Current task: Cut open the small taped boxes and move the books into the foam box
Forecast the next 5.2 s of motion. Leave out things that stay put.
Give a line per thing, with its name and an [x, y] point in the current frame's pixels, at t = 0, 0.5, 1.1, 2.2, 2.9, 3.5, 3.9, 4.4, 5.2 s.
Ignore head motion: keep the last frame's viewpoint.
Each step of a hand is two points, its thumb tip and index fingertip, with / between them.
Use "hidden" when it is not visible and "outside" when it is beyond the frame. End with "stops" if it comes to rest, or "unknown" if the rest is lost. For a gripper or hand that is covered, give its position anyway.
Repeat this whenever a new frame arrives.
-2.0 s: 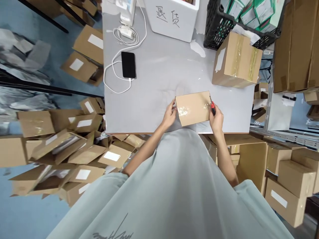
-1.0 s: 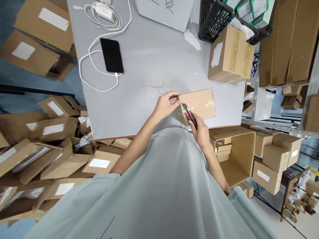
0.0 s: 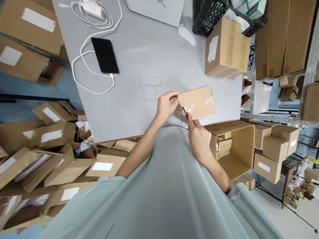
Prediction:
small taped cardboard box: [196, 104] [196, 105] [197, 107] [198, 106] [200, 107] [203, 106] [199, 101] [191, 100] [190, 99]
red and black utility knife: [186, 115] [185, 116] [188, 122] [184, 113] [186, 118] [220, 118] [218, 109] [212, 108] [210, 106]
left hand: [179, 99]/[181, 94] [178, 100]/[182, 96] [178, 101]/[181, 100] [179, 100]/[184, 100] [180, 102]/[186, 102] [202, 102]/[203, 99] [212, 103]/[210, 100] [206, 99]/[203, 98] [211, 99]/[207, 95]
right hand: [193, 127]/[189, 115] [192, 130]/[188, 119] [194, 133]/[191, 121] [191, 125]/[188, 115] [194, 131]/[190, 122] [221, 122]/[220, 119] [214, 111]/[215, 111] [213, 111]/[210, 107] [211, 118]/[212, 104]

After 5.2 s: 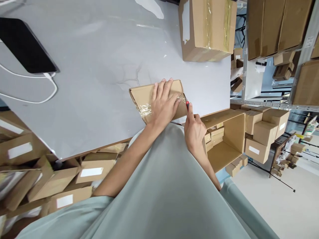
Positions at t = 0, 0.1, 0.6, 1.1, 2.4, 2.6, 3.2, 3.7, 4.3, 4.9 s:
small taped cardboard box: [158, 102] [159, 103] [160, 104] [155, 106] [159, 104] [153, 107] [152, 105] [152, 104] [155, 105] [160, 106]
red and black utility knife: [187, 105] [188, 106] [189, 109] [198, 116] [189, 95] [180, 96] [142, 113] [136, 110] [148, 108] [194, 107]
left hand: [184, 99]/[182, 93] [184, 99]/[182, 93] [182, 99]/[183, 95] [174, 103]/[173, 94] [125, 99]/[130, 96] [119, 109]/[122, 107] [131, 116]/[129, 116] [128, 114]/[129, 115] [125, 114]/[127, 115] [131, 113]/[131, 114]
right hand: [191, 119]/[190, 103] [191, 120]/[192, 103] [190, 123]/[193, 106] [193, 120]/[197, 114] [185, 99]/[186, 102] [177, 102]/[178, 98] [145, 117]/[145, 110] [140, 114]/[144, 110] [155, 110]/[156, 109] [200, 108]/[196, 108]

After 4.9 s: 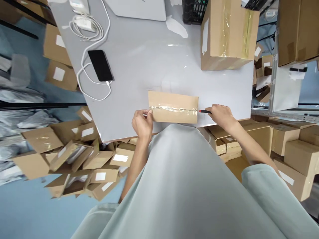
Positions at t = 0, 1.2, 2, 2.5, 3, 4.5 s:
small taped cardboard box: [173, 108] [167, 111] [178, 113] [175, 113] [173, 113] [180, 113]
red and black utility knife: [204, 112] [196, 106] [196, 99] [176, 128] [171, 131] [209, 112]
left hand: [150, 112]/[149, 113] [140, 109]/[138, 98] [157, 106]/[159, 99] [158, 115]/[162, 106] [159, 114]/[162, 105] [163, 115]/[158, 102]
right hand: [211, 113]/[207, 113] [192, 108]/[193, 114] [197, 104]/[198, 94] [175, 135]/[177, 121] [171, 138]/[173, 125] [202, 115]/[205, 122]

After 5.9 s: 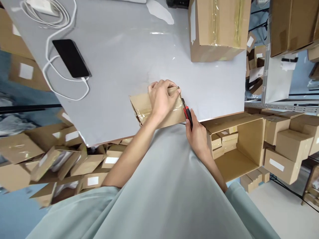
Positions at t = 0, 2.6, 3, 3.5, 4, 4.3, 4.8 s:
small taped cardboard box: [158, 110] [163, 100] [159, 98] [159, 99] stops
red and black utility knife: [187, 114] [193, 98] [194, 103] [194, 104] [193, 108] stops
left hand: [179, 89]/[177, 90] [129, 98]/[134, 101] [132, 108]/[130, 101] [132, 117]/[132, 108] [135, 124]/[141, 124] [142, 132]/[147, 133] [153, 125]/[154, 127]
right hand: [188, 121]/[190, 110] [190, 98]/[192, 100] [193, 100]/[196, 104] [195, 98]/[196, 97] [177, 89]/[175, 81] [175, 68]/[178, 67] [174, 80]/[172, 71]

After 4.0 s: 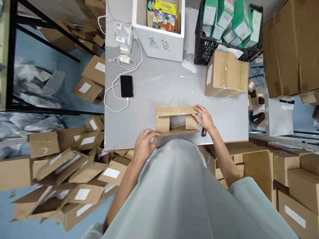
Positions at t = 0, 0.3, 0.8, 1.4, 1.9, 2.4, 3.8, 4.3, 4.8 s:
small taped cardboard box: [177, 121] [176, 119] [176, 121] [174, 123] [177, 124] [176, 124] [180, 130] stops
colorful yellow children's book: hidden hidden hidden hidden hidden hidden [170, 125] [149, 133] [146, 132]
white foam wrapping sleeve: [177, 122] [177, 122] [177, 122] [177, 122] [177, 122] [193, 123] [138, 131] [60, 149] [59, 149]
left hand: [158, 136]/[161, 137] [159, 144]/[163, 145] [169, 139]/[169, 141] [174, 134]/[174, 129] [168, 133]/[165, 121] [179, 118]/[175, 119] unknown
right hand: [193, 114]/[192, 108] [194, 99]/[196, 99] [192, 107]/[192, 101] [182, 128]/[179, 128] [192, 129]/[194, 118] [192, 129]/[194, 119] [178, 131]/[180, 126] [158, 142]/[165, 137] [167, 137]/[171, 133]

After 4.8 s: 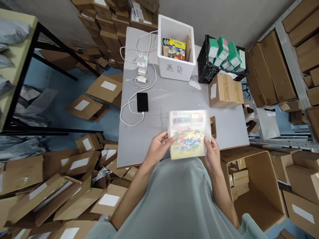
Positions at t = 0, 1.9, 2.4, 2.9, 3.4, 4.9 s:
colorful yellow children's book: [188, 135] [230, 132] [239, 131] [236, 134] [235, 130] [226, 138]
white foam wrapping sleeve: [189, 133] hidden [209, 121] [210, 137] [205, 140] [207, 132]
right hand: [205, 137]/[202, 136] [239, 133]/[233, 132] [248, 135]/[242, 134] [246, 135]/[240, 134] [244, 132]/[238, 131] [239, 137]/[230, 135]

